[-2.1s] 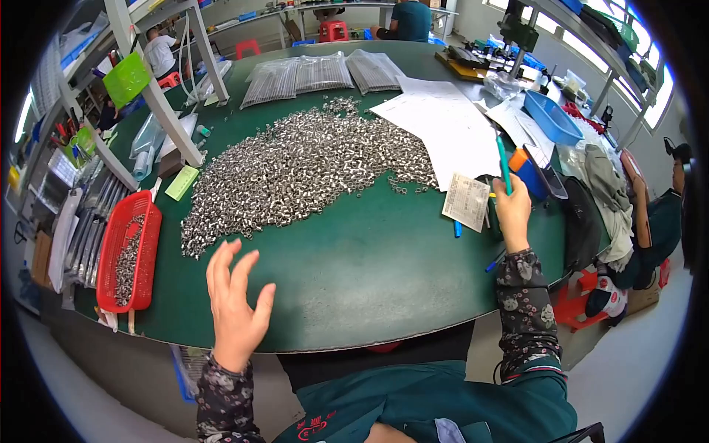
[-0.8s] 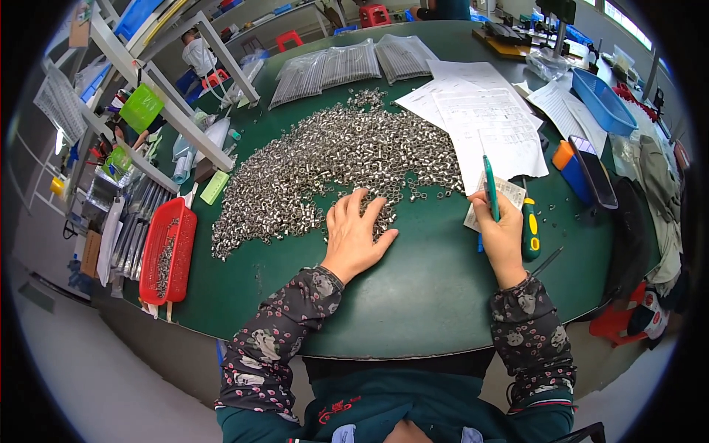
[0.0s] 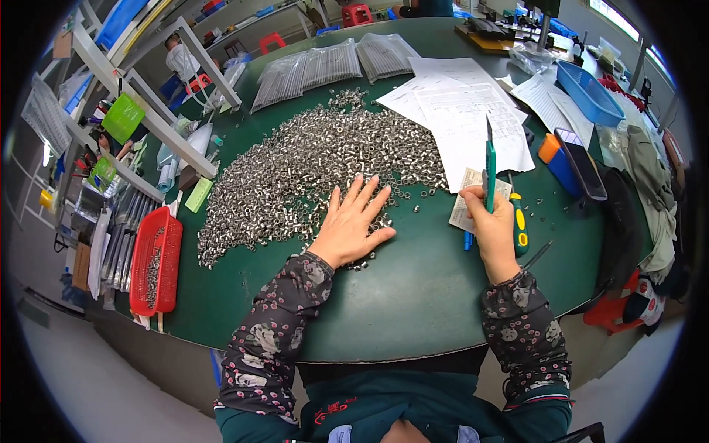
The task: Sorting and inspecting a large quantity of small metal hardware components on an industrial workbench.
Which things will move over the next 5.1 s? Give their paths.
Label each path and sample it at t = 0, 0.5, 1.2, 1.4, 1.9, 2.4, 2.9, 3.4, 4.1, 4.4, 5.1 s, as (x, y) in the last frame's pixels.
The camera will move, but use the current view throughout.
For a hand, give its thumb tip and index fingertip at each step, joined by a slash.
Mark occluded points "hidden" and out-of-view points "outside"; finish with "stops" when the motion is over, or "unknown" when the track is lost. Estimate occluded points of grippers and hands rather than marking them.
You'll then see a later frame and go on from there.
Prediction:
green utility knife: (491, 172) (492, 171) (499, 168) (499, 168) (499, 166) (508, 166) (504, 167) (508, 168) (500, 167) (498, 166) (495, 163)
pile of small metal rings: (319, 168) (321, 173) (327, 171) (329, 170) (315, 174) (317, 172) (320, 173) (323, 172) (326, 170) (327, 170) (334, 169)
left hand: (392, 234)/(385, 189) (395, 250)/(387, 194) (402, 240)/(389, 187) (412, 330)/(427, 263) (437, 293)/(454, 242) (417, 276)/(426, 220) (370, 240)/(364, 186) (377, 240)/(368, 185) unknown

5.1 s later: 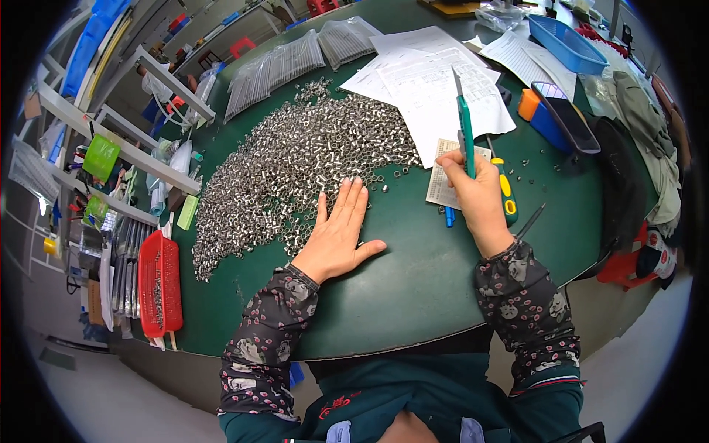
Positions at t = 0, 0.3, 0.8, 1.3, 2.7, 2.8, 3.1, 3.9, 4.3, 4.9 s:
left hand: (382, 246)/(361, 189) (391, 254)/(381, 196) (428, 279)/(431, 217) (387, 260)/(378, 201) (403, 233)/(388, 177) (417, 235)/(406, 180) (377, 223)/(361, 172) (388, 214)/(368, 163) (426, 224)/(419, 167) (405, 233)/(398, 179)

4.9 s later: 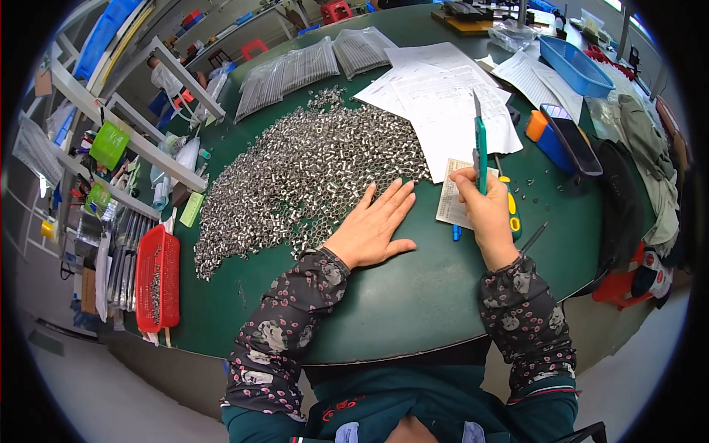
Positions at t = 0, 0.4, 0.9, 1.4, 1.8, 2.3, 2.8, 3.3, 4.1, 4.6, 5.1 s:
left hand: (411, 244)/(408, 191) (388, 243)/(379, 189) (382, 236)/(371, 183) (371, 232)/(360, 183) (376, 223)/(362, 174) (377, 239)/(367, 188) (373, 239)/(362, 188) (366, 242)/(356, 193) (376, 243)/(364, 194) (400, 288)/(401, 225) (388, 295)/(382, 232)

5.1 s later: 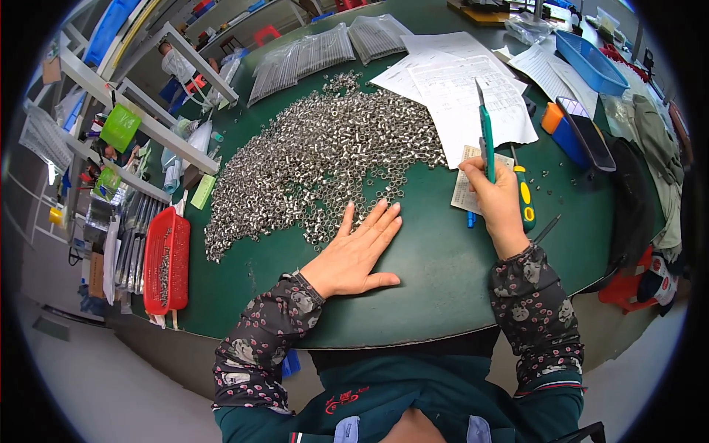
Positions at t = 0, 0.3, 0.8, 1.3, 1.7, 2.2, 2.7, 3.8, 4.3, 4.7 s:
left hand: (399, 281)/(396, 217) (395, 269)/(390, 204) (375, 248)/(361, 188) unknown

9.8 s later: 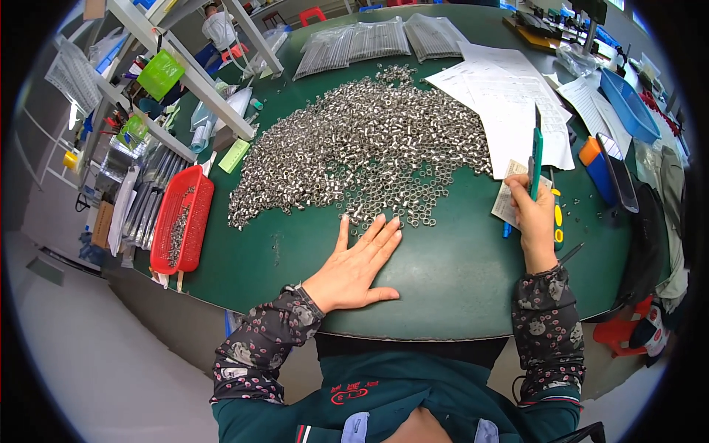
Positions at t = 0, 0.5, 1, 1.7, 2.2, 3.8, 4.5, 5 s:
green utility knife: (537, 157) (492, 169) (494, 183) stops
pile of small metal rings: (361, 145) (354, 148) (345, 151) stops
left hand: (396, 298)/(400, 234) (371, 245)/(358, 197) unknown
right hand: (510, 182)/(505, 184) (505, 196)/(514, 175) (389, 256)/(387, 210) (377, 251)/(376, 206) (382, 248)/(381, 203) (393, 215)/(384, 193) (387, 207)/(390, 207) (390, 205)/(389, 205)

